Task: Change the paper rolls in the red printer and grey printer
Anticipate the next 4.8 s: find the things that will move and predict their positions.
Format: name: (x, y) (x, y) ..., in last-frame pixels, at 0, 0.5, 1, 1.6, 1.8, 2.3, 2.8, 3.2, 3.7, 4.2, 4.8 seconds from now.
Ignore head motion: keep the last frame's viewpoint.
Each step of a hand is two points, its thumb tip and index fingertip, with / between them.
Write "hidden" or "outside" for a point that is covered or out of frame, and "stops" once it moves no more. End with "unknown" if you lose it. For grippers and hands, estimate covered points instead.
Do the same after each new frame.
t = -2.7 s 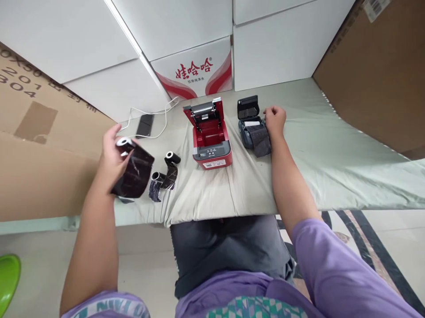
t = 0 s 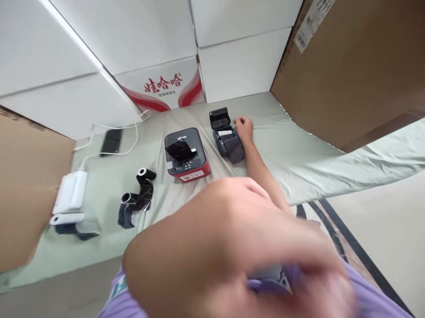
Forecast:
red printer: (187, 155) (187, 155) (187, 155) (187, 155) (186, 155) (185, 134) stops
small grey printer: (226, 140) (226, 140) (226, 140) (226, 140) (226, 140) (226, 140) (223, 136) (217, 154) (217, 155) (220, 162) (219, 164)
right hand: (237, 121)/(235, 125) (235, 117)/(234, 125) (238, 121)/(236, 125) (230, 127)/(228, 133) (192, 168)/(199, 147) (188, 141)/(193, 124) (217, 145)/(232, 126) (212, 144)/(230, 126) (219, 129)/(220, 135) (218, 130)/(218, 139) (217, 130)/(216, 139)

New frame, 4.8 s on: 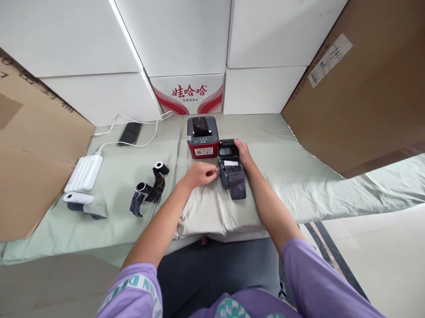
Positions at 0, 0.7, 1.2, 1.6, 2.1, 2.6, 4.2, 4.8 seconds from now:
small grey printer: (230, 169) (232, 171) (233, 173) (233, 173) (233, 173) hidden (241, 155) (241, 155)
left hand: (215, 173)/(216, 175) (216, 173)/(215, 175) (224, 167)/(222, 158) (226, 167)/(224, 156) (223, 165)/(224, 158) (203, 156)/(207, 150) (186, 147)/(192, 140) (201, 132)/(200, 132)
right hand: (234, 138)/(230, 146) (237, 140)/(233, 147) (231, 163)/(224, 155) (234, 168)/(233, 162) (244, 176)/(243, 168) unknown

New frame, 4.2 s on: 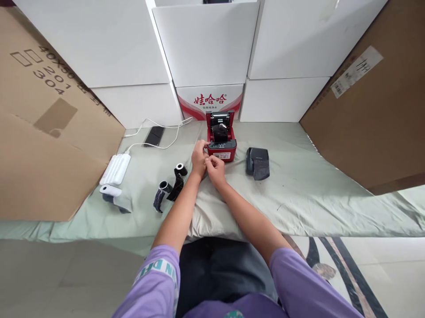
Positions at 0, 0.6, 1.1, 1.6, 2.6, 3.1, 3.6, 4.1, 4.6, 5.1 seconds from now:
black paper roll with white end: (220, 131) (222, 132) (220, 137) (167, 145) (139, 182) stops
black paper roll with white end: (181, 170) (181, 170) (181, 170) (181, 170) (181, 170) (214, 127) (218, 134) (222, 141) hidden hidden
left hand: (205, 152)/(211, 145) (220, 138)/(219, 138) (217, 135)/(219, 133) (163, 150)/(160, 135) (178, 171)/(179, 162) (211, 132)/(206, 126) unknown
right hand: (207, 159)/(208, 166) (206, 157)/(207, 165) (205, 158)/(206, 164) (205, 158)/(206, 164) (204, 158)/(205, 163) (204, 157)/(204, 163) (202, 158)/(203, 163) (203, 158)/(203, 164) (203, 159)/(204, 164) (193, 170)/(196, 172)

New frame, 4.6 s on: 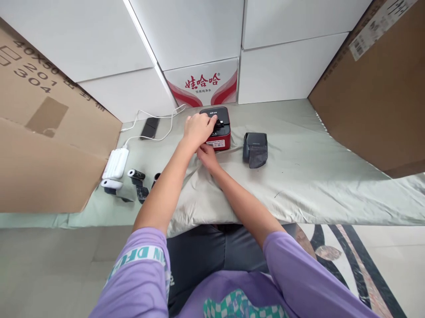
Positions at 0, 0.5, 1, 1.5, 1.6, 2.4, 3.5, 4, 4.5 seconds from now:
left hand: (216, 114)/(211, 125) (219, 117)/(214, 129) (244, 156)/(246, 143) (248, 152)/(245, 142) (248, 152)/(245, 143) (251, 152)/(245, 147) (247, 138)/(254, 123) (253, 137)/(257, 139) (253, 138)/(257, 138)
right hand: (195, 148)/(197, 154) (187, 161)/(190, 163) (183, 171)/(185, 172) (183, 170)/(186, 172) (183, 170)/(186, 172) (183, 169)/(185, 170) (186, 165)/(188, 168) (190, 159)/(192, 162) (191, 156)/(193, 160)

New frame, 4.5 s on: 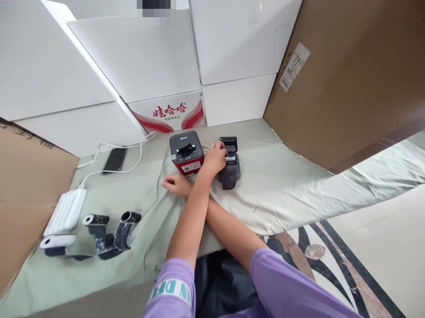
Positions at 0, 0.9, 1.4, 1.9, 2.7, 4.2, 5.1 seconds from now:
white paper roll with dark tail: (230, 159) (229, 159) (229, 150) (155, 162) hidden (112, 206) (112, 206)
left hand: (224, 157)/(228, 155) (222, 157)/(224, 156) (220, 151)/(225, 147) (150, 160)/(152, 161) unknown

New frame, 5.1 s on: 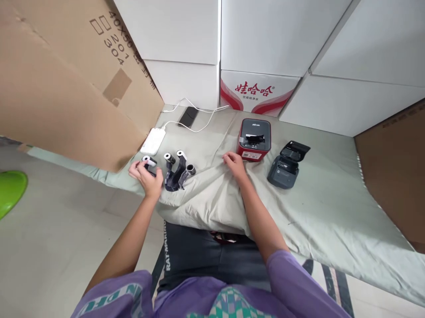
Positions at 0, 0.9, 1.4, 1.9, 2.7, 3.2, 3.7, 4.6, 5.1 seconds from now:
white paper roll with dark tail: (149, 162) (140, 157) (290, 168) (295, 165) (294, 168) (293, 169) (289, 166) hidden hidden
left hand: (157, 169)/(148, 161) (151, 151)/(145, 149) (288, 170)/(286, 163) (292, 162)/(295, 158) (288, 162)/(290, 164) (279, 166)/(285, 162) (278, 165)/(282, 163) stops
right hand: (225, 155)/(223, 160) (320, 186)/(316, 187) (305, 184)/(302, 186) (304, 181)/(301, 182) (304, 180)/(301, 181) (301, 180)/(299, 179) (308, 156)/(304, 151) (290, 166)/(289, 159) (288, 168)/(289, 156)

